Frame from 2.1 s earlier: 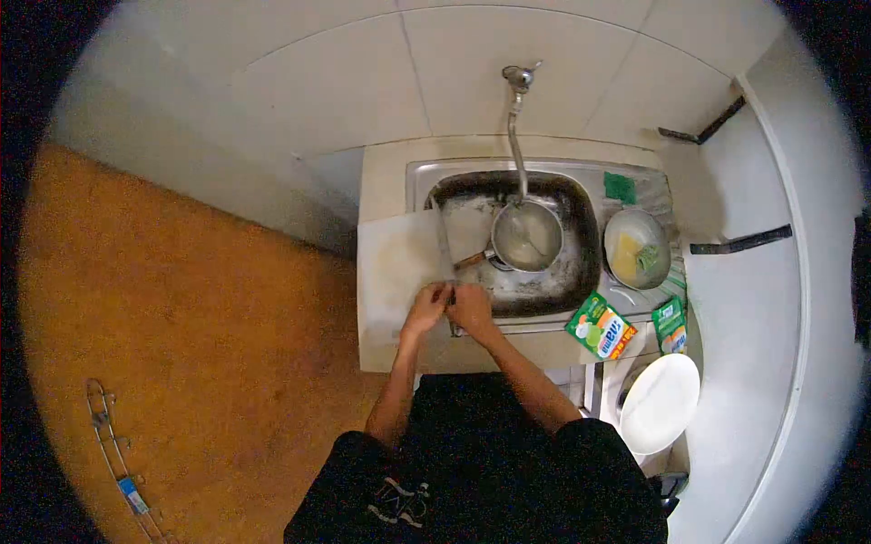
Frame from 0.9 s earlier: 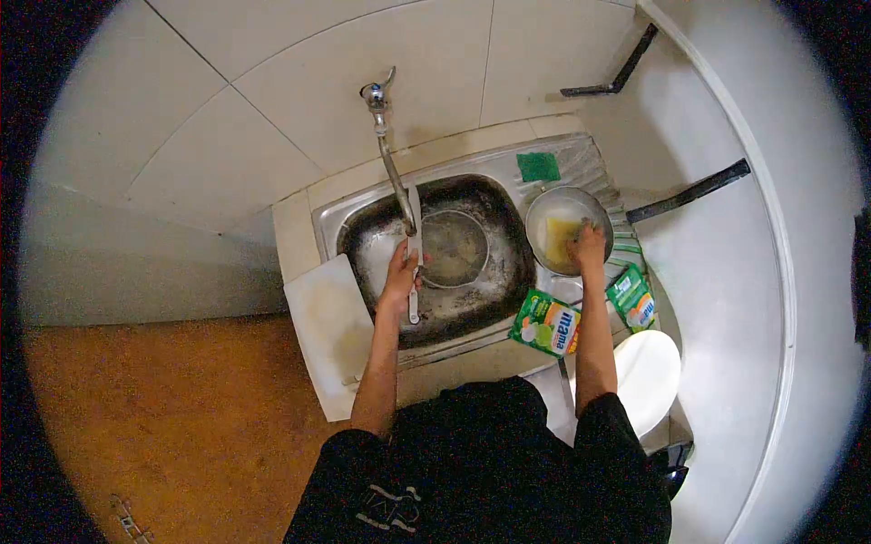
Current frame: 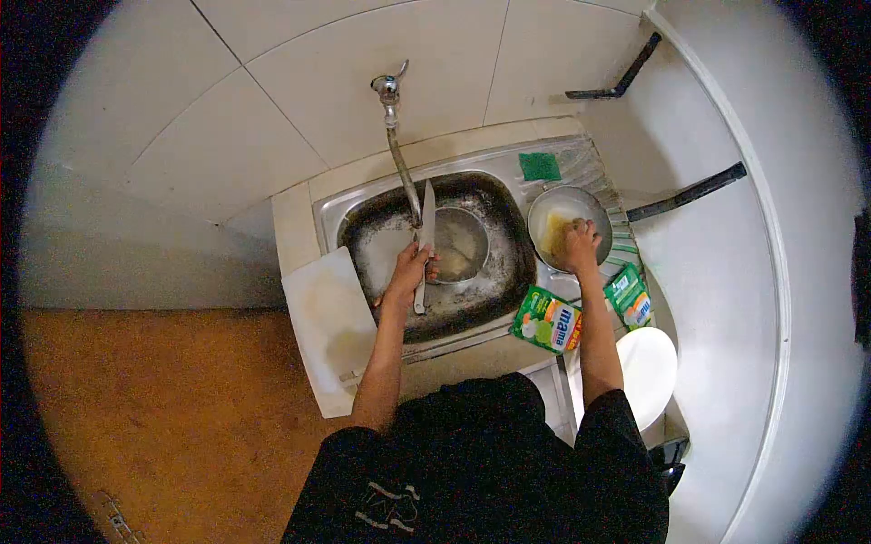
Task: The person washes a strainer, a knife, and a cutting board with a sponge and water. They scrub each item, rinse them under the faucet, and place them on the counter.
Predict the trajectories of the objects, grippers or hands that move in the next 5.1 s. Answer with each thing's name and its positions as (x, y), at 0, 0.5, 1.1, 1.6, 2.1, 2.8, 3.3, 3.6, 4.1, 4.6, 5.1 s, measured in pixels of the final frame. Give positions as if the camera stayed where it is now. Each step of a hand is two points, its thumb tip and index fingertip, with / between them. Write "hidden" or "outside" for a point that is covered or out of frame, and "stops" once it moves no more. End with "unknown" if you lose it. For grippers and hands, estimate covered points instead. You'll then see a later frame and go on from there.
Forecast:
steel kitchen knife: (426, 242) (422, 249) (423, 250) (417, 257) (424, 260) (420, 263) (423, 265) (428, 266) (424, 264) (425, 267) (423, 277)
small light green sponge: (570, 230) (559, 230) (568, 236) (570, 231) (433, 257) (425, 266) (430, 272) (438, 248) (433, 261) (426, 268) (436, 233)
left hand: (427, 246)/(431, 246) (422, 252)/(425, 248) (423, 255)/(424, 256) (416, 259)/(421, 264) (422, 268)/(427, 281) (415, 268)/(426, 286) (421, 269)/(427, 283) (422, 267)/(424, 273) (420, 269)/(420, 269) (417, 277)/(422, 272) (418, 281)/(418, 276)
right hand: (562, 247)/(571, 225) (553, 234)/(564, 224) (562, 234)/(571, 218) (575, 226)/(584, 216) (436, 260)/(436, 246) (435, 269)/(429, 256) (440, 272)/(437, 267) (439, 265)/(436, 258) (439, 262)/(436, 253) (435, 264)/(434, 254) (435, 247)/(436, 237)

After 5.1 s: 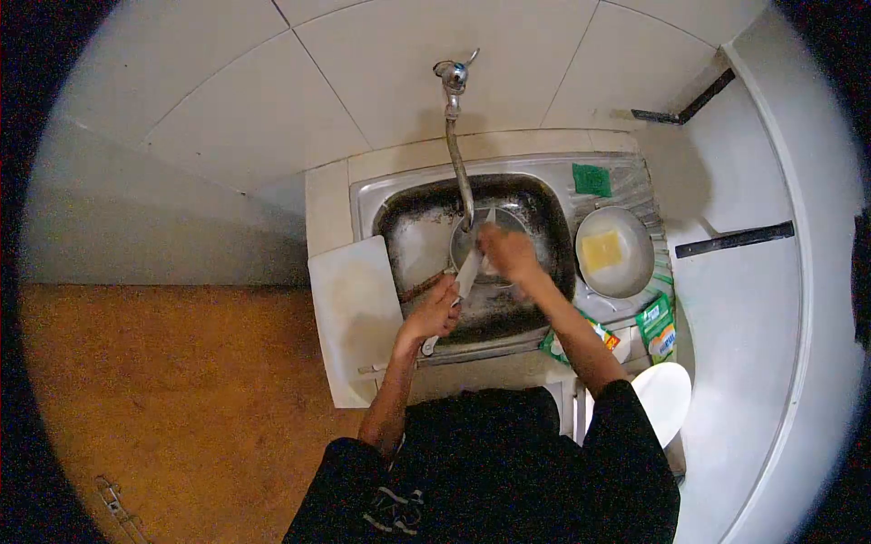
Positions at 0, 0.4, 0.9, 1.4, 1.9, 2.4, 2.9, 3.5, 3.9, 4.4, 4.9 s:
steel kitchen knife: (463, 282) (466, 281) (456, 282) (444, 270) (454, 269) (457, 270) (463, 275) (449, 274) (464, 243) (477, 247) (471, 253)
small light green sponge: (483, 238) (491, 228) (466, 248) (442, 266) (462, 245) (474, 229) (487, 209) (534, 226) (522, 246) (478, 241) (482, 233)
left hand: (458, 286)/(457, 279) (457, 285)/(459, 282) (451, 285)/(453, 293) (441, 280)/(443, 275) (450, 274)/(450, 272) (449, 281)/(452, 277) (452, 282)/(457, 287) (449, 280)/(446, 290) (458, 256)/(455, 261) (467, 259)/(467, 265) (468, 270)/(466, 272)
right hand: (480, 252)/(482, 242) (485, 241)/(484, 230) (469, 251)/(471, 242) (453, 267)/(456, 257) (459, 260)/(465, 255) (469, 241)/(476, 238) (484, 215)/(490, 210) (531, 219)/(536, 218) (518, 243)/(524, 238) (482, 242)/(485, 230) (480, 240)/(486, 235)

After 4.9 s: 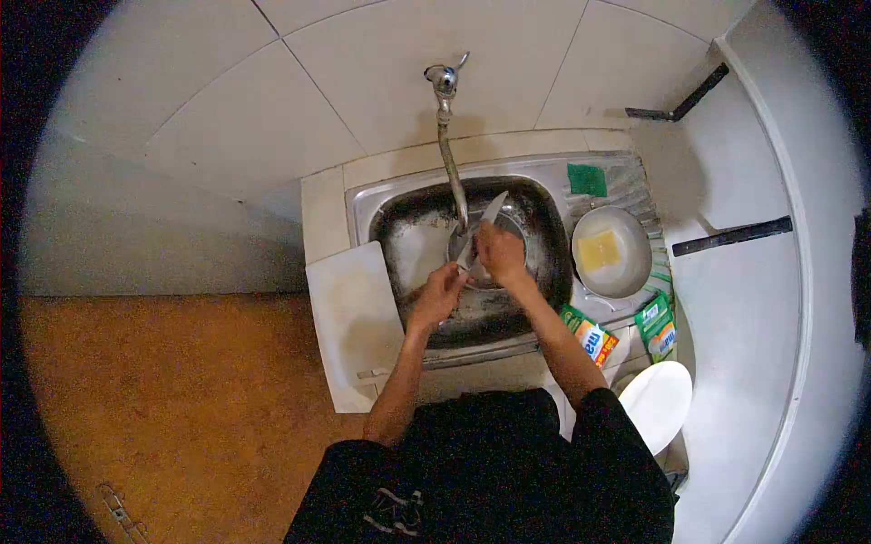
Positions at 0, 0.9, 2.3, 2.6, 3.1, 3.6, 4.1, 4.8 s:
small light green sponge: (478, 237) (457, 254) (472, 237) (488, 216) (492, 205) (495, 205) (570, 240) (602, 268)
left hand: (464, 274)/(463, 276) (456, 273)/(450, 278) (457, 283)/(455, 289) (456, 288)/(452, 295) (458, 289)/(455, 294) (460, 290)/(459, 292) (461, 255)/(461, 261) (460, 245)/(467, 244)
right hand: (475, 244)/(481, 239) (461, 251)/(465, 242) (474, 240)/(478, 228) (483, 223)/(484, 214) (493, 213)/(497, 201) (492, 209)/(500, 202) (563, 240)/(575, 232) (548, 247)/(554, 237)

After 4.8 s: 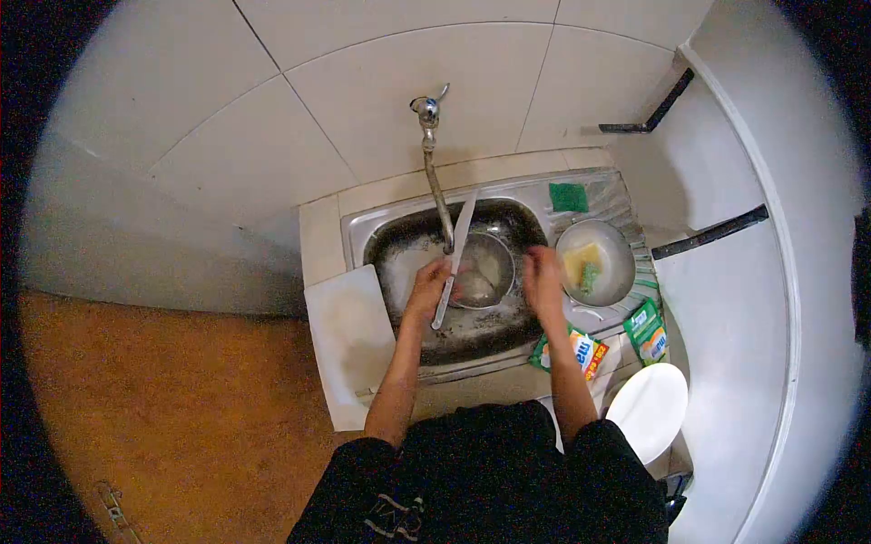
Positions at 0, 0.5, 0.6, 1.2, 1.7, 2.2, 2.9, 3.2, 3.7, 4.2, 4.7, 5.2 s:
steel kitchen knife: (455, 260) (447, 277) (449, 279) (449, 288) (447, 303) (450, 271) (461, 265) (450, 281) (469, 298) (485, 265) (449, 231) (484, 281)
left hand: (449, 263)/(455, 263) (442, 280)/(447, 283) (444, 280)/(449, 283) (444, 290)/(453, 295) (439, 306)/(448, 310) (445, 274)/(450, 280) (455, 243)/(451, 248) (437, 247)/(437, 252) (441, 229)/(440, 236) (441, 222)/(432, 228) (422, 255)/(424, 263) (379, 331)/(373, 325)
right hand: (532, 261)/(537, 251) (438, 239)/(445, 240) (440, 236)/(447, 237) (448, 262)/(450, 263) (459, 231)/(454, 241) (454, 284)/(452, 285) (468, 284)/(454, 293) (459, 308)/(450, 319) (476, 337)/(468, 345) (474, 287)/(476, 300) (435, 242)/(437, 248) (476, 288)/(488, 293)

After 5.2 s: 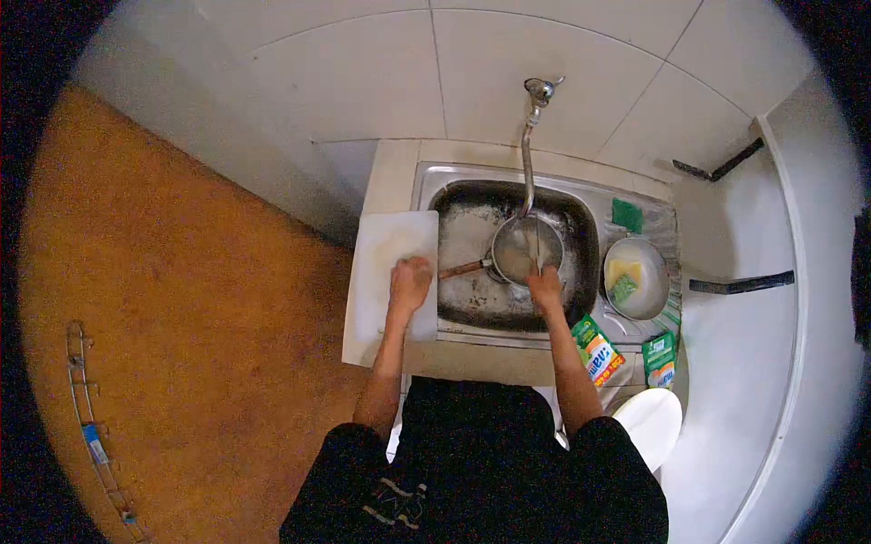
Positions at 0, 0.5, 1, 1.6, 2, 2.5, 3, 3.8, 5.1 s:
steel kitchen knife: (539, 258) (497, 269) (461, 266) (522, 280) (551, 272) (569, 264) (566, 269) (577, 258) (654, 284)
white plastic cutting board: (395, 276) (394, 275) (397, 275) (461, 273) (491, 258) (513, 242) (514, 250) (533, 233) (599, 261)
left hand: (429, 271)/(424, 264) (387, 288)/(358, 265) (391, 285)/(356, 264) (439, 258)/(420, 242) (469, 242)/(452, 232) (538, 257)/(545, 220) (548, 257)/(566, 233) (513, 216)/(512, 190) (556, 102)/(553, 83)
right hand: (530, 262)/(538, 271) (487, 282)/(484, 289) (439, 285)/(444, 289) (494, 295)/(497, 299) (518, 284)/(523, 290) (534, 280)/(540, 280) (534, 283)/(538, 288) (544, 266)/(547, 270) (602, 295)/(610, 303)

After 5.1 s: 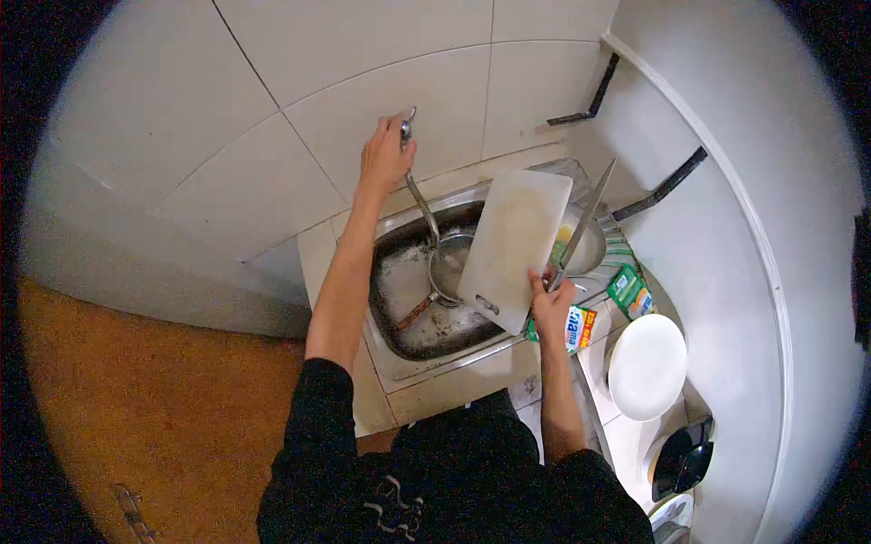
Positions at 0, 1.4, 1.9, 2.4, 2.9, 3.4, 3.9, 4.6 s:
steel kitchen knife: (576, 238) (592, 261) (591, 262) (588, 260) (582, 247) (585, 246) (580, 259) (610, 321)
white plastic cutting board: (514, 248) (525, 257) (523, 257) (519, 253) (517, 252) (515, 250) (513, 256) (538, 290)
left hand: (411, 138)/(402, 122) (416, 146)/(413, 141) (417, 147)/(413, 142) (377, 160)/(376, 156) (433, 306)/(436, 315) (447, 303)/(445, 307) (449, 306)/(447, 311) (477, 325)/(488, 326)
right hand: (534, 273)/(546, 275) (543, 287)/(550, 289) (543, 286)/(549, 287) (537, 282)/(542, 281) (539, 275)/(550, 274) (543, 274)/(553, 275) (541, 283)/(547, 285) (560, 330)/(567, 333)

